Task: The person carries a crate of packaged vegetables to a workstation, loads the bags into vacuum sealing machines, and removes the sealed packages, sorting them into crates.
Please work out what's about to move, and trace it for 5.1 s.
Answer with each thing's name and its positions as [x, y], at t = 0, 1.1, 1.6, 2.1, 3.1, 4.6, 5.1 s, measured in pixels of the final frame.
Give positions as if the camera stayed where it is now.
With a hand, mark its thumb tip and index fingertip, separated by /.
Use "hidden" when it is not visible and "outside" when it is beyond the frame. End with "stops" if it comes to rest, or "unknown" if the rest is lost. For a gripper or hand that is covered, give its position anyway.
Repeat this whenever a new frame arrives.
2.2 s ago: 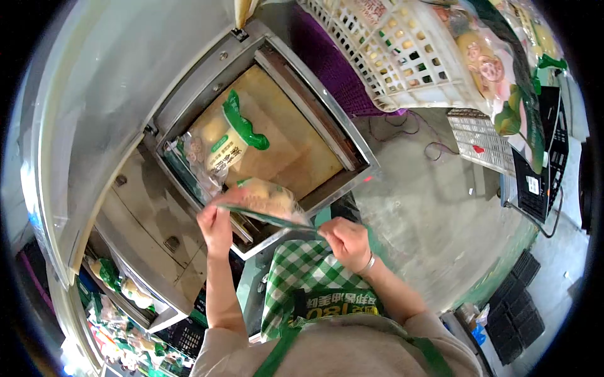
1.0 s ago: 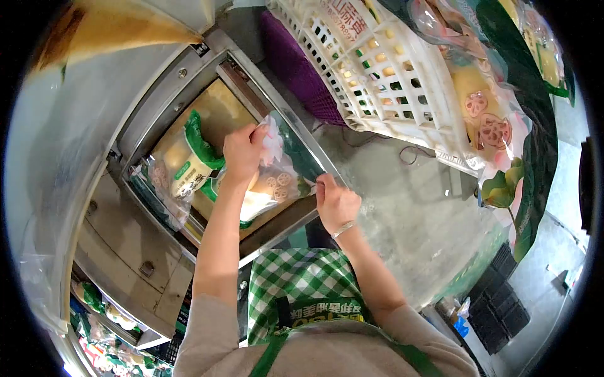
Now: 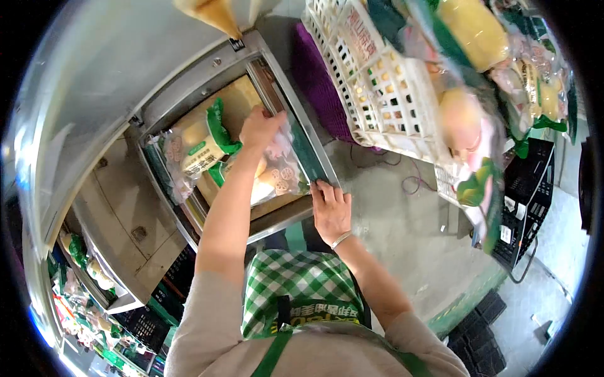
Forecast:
bag of lotus root: [276, 170] [241, 173] stops
clear sealer lid with yellow sticker: [99, 80] [212, 148] [214, 151] [222, 146] [219, 159] stops
empty black plastic crate: [524, 203] [524, 203] [524, 203] [524, 203] [524, 203] [459, 269] [400, 300]
left hand: [280, 113]/[269, 119] [213, 222]/[203, 206] [207, 225]/[199, 218] [208, 221]/[205, 215] [292, 267]/[290, 271] [478, 239]/[474, 236] [409, 271]/[407, 268]
right hand: [320, 201]/[316, 185] [233, 264]/[220, 257] [221, 235]/[211, 223] [312, 251]/[307, 240] [430, 303]/[428, 299] [413, 319]/[409, 319] [365, 327]/[363, 326]

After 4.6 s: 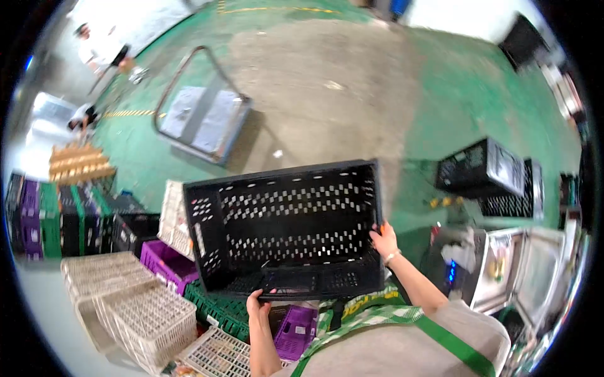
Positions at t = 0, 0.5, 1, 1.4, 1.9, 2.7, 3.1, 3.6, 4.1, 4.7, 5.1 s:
empty black plastic crate: [288, 231] [370, 217] [354, 185] [366, 185] [366, 185] [366, 185] [366, 185] [366, 185] [366, 185] hidden hidden
bag of lotus root: [498, 264] [498, 264] [498, 264] [498, 264] [498, 264] [498, 264] [498, 264] [504, 251] [492, 253] [473, 351] outside
left hand: [260, 290]/[262, 289] [339, 271]/[339, 267] [345, 223]/[346, 224] [358, 269]/[357, 267] [371, 263]/[371, 259] [433, 239]/[434, 236] [471, 241]/[473, 234] [505, 233]/[514, 221] [507, 229]/[513, 222] [475, 289]/[474, 290] [451, 314]/[451, 316]
right hand: [373, 232]/[377, 226] [421, 207]/[422, 205] [421, 239]/[421, 234] [423, 260]/[421, 259] [423, 294]/[421, 293] [379, 323]/[377, 321] [440, 338]/[438, 336] [506, 269]/[514, 266] [500, 265]/[501, 263] [476, 364]/[476, 356] outside

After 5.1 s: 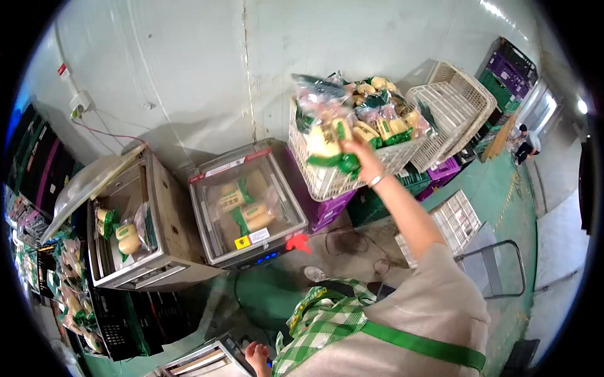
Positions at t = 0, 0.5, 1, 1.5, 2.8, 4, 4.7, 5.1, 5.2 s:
bag of lotus root: [326, 127] [355, 107] [354, 110] [353, 107] [338, 117] [333, 140] hidden hidden hidden
left hand: [258, 345]/[254, 343] [280, 326]/[277, 325] [264, 286]/[258, 282] [316, 106]/[310, 106] [307, 112]/[292, 111] [291, 301]/[285, 296] [257, 363]/[254, 361] [232, 376]/[232, 376] [219, 372]/[221, 372]
right hand: [341, 146]/[341, 136] [363, 109]/[375, 108] [362, 109]/[372, 107] [365, 109]/[373, 106] [353, 123]/[357, 114] [326, 124]/[324, 111] [157, 327]/[155, 326] [68, 291]/[69, 293] [64, 283]/[65, 284]

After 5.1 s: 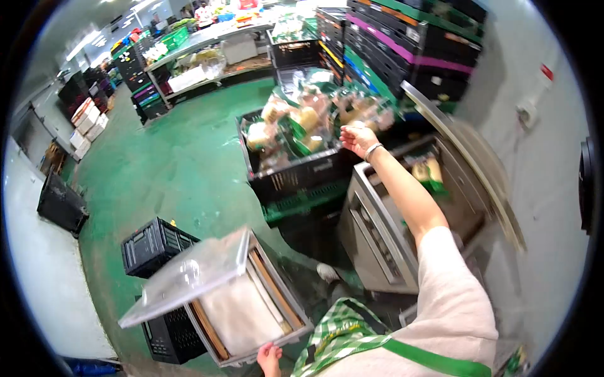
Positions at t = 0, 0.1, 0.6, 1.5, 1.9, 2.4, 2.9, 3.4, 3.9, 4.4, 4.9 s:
bag of lotus root: [307, 115] [307, 115] [307, 111] outside [251, 367] [254, 362] [244, 325] [234, 326] [229, 331] [223, 333] [221, 314]
clear domed sealer lid: [189, 276] [189, 276] [189, 276] [189, 276] [189, 276] [189, 276] [189, 276] [189, 276] [189, 276] [189, 276] [200, 270]
left hand: [275, 347]/[273, 343] [279, 337]/[277, 334] [301, 302]/[299, 299] outside outside outside [231, 349]/[235, 346] [225, 348]/[226, 344] [222, 348]/[223, 343] [223, 351]/[225, 350] [133, 302]/[132, 291]
right hand: [346, 128]/[343, 129] [339, 108]/[338, 111] [322, 92]/[323, 97] outside [278, 358]/[262, 346] [261, 326]/[254, 328] [227, 302]/[231, 305] [205, 312]/[211, 311] [201, 326]/[192, 326] [199, 323]/[190, 322] [209, 252]/[200, 240]

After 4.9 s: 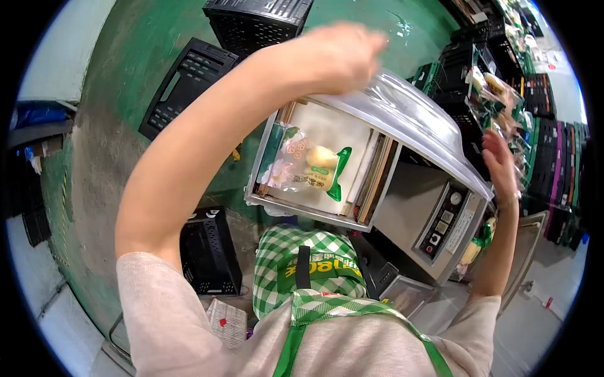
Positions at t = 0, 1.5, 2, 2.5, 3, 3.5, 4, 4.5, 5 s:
clear domed sealer lid: [415, 123] [363, 151] [358, 153] [363, 141] [364, 126] [324, 124] [365, 138] hidden hidden
bag of lotus root: [489, 226] [489, 226] [489, 226] [489, 226] [489, 226] [483, 224] [470, 243] [487, 255] [472, 318]
bag of lotus root: [471, 253] [471, 253] [471, 253] [471, 253] [471, 253] [471, 253] [471, 253] [473, 257] [464, 301]
left hand: [362, 69]/[358, 50] [367, 202]/[360, 201] [366, 202]/[358, 199] [370, 202]/[361, 200] [376, 199]/[366, 195] [326, 198]/[316, 190] [363, 199]/[356, 198] [489, 238]/[489, 233] [478, 285]/[461, 288]
right hand: [484, 155]/[484, 136] [386, 216]/[393, 205] [461, 277]/[464, 272] [491, 241]/[493, 237] [500, 198]/[500, 195] [500, 225]/[500, 223] [470, 261]/[468, 258] [493, 256]/[491, 251] [483, 323]/[483, 318]

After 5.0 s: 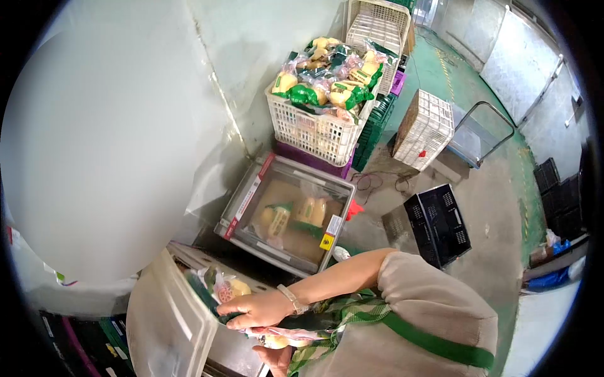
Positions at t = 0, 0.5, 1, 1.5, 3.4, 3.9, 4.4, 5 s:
bag of lotus root: [225, 292] [315, 127] [310, 53] [301, 82] [295, 91] hidden hidden hidden
bag of lotus root: [283, 337] [349, 209] [334, 189] [318, 136] [332, 92] hidden hidden hidden
left hand: [252, 349]/[261, 325] [326, 219]/[329, 203] [318, 191]/[315, 188] [300, 130]/[299, 129] unknown
right hand: [231, 324]/[216, 312] [334, 106]/[332, 101] [335, 23]/[330, 23] [334, 65]/[335, 66] unknown

